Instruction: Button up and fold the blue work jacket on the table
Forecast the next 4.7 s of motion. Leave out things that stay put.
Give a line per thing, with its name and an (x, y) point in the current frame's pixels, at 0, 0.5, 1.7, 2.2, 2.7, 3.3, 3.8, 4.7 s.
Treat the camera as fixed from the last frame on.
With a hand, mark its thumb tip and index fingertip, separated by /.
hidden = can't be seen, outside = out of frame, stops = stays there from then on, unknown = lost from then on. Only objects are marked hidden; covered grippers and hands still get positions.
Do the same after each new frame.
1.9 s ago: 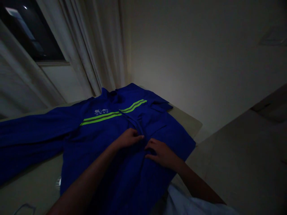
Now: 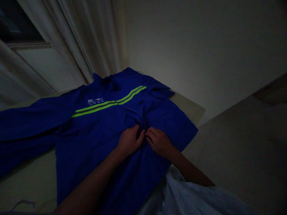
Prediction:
left hand: (143, 130)/(140, 134) (144, 131)/(140, 138) (143, 128)/(147, 126) unknown
right hand: (146, 137)/(144, 137) (145, 136)/(146, 138) (149, 134)/(151, 120) (150, 131)/(147, 129) (148, 134)/(145, 124) (130, 117)/(128, 108) (131, 106)/(129, 100) (128, 110)/(125, 109)

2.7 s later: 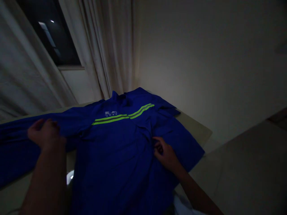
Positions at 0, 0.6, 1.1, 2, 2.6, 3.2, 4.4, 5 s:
left hand: (61, 112)/(63, 107) (134, 125)/(139, 117) (134, 123)/(135, 123) (133, 124)/(134, 119) (132, 124)/(134, 123) stops
right hand: (155, 149)/(153, 139) (139, 130)/(138, 122) (141, 121)/(139, 115) (137, 124)/(135, 123) (137, 122)/(135, 123) (136, 124)/(135, 124) stops

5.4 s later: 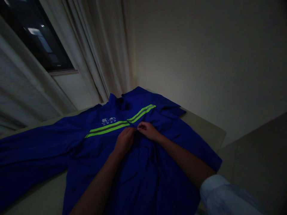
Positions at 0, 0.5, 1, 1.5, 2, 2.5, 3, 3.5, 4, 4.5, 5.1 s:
left hand: (133, 132)/(136, 132) (133, 132)/(136, 132) (134, 132)/(136, 132) (134, 133)/(137, 133) (134, 134)/(139, 134) (135, 132)/(135, 131) (134, 131)/(133, 130) (134, 130)/(132, 132) (142, 148)/(143, 148) (141, 150)/(145, 150) (141, 149)/(146, 144)
right hand: (137, 129)/(137, 129) (137, 130)/(135, 129) (138, 130)/(136, 130) (137, 130)/(136, 129) (137, 130)/(137, 129) (136, 130)/(136, 130) (135, 130)/(132, 130) (139, 146)/(143, 140) (149, 141)/(146, 140) (147, 144)/(145, 140) (148, 148)/(145, 145)

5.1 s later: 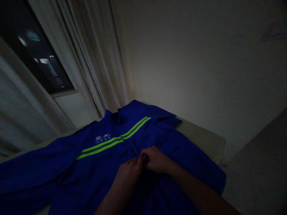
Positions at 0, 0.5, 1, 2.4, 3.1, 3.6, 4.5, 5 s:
blue work jacket: (130, 162) (130, 162) (129, 167) (129, 171) (129, 172) (128, 172) (126, 173) (126, 172)
left hand: (136, 168)/(142, 161) (135, 167)/(138, 168) (136, 167)/(136, 171) (135, 163)/(133, 168) (138, 165)/(134, 165) (139, 163)/(137, 164) (154, 202)/(157, 194) (148, 192)/(153, 195)
right hand: (143, 166)/(140, 163) (143, 166)/(138, 157) (140, 165)/(139, 162) (138, 160)/(139, 159) (137, 162)/(138, 161) (139, 163)/(140, 157) (152, 177)/(155, 176) (160, 195)/(156, 185)

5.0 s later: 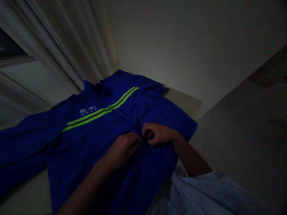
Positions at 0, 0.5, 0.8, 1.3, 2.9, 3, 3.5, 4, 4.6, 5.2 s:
left hand: (138, 144)/(142, 145) (144, 146)/(147, 146) (142, 146)/(144, 146) (141, 146)/(144, 145) (117, 175)/(127, 165) (136, 145)/(142, 140) (141, 148)/(144, 145) (141, 144)/(144, 146) (138, 144)/(144, 141) (144, 146)/(148, 143)
right hand: (148, 144)/(145, 139) (143, 139)/(143, 135) (148, 146)/(144, 140) (147, 146)/(142, 138) (145, 149)/(143, 140) (147, 151)/(143, 139) (147, 137)/(144, 135) (149, 144)/(148, 140) (147, 145)/(149, 143) (146, 142)/(148, 142)

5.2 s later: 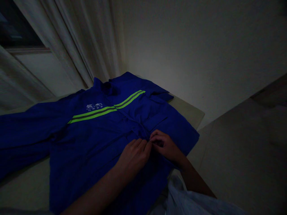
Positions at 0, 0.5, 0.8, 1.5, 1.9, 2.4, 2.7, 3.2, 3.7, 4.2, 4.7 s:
left hand: (146, 149)/(150, 147) (146, 150)/(148, 150) (144, 149)/(142, 148) (145, 149)/(146, 150) (145, 147)/(146, 147) (145, 147)/(146, 149) (145, 149)/(145, 151) (144, 150)/(143, 150) (142, 150)/(141, 151) (142, 152)/(142, 149) (142, 148)/(143, 149)
right hand: (149, 145)/(150, 145) (148, 148)/(149, 146) (149, 147)/(150, 147) (151, 145)/(152, 147) (151, 144)/(151, 146) (152, 144)/(151, 147) (149, 148)/(150, 147) (149, 151)/(147, 150) (148, 150)/(145, 148) stops

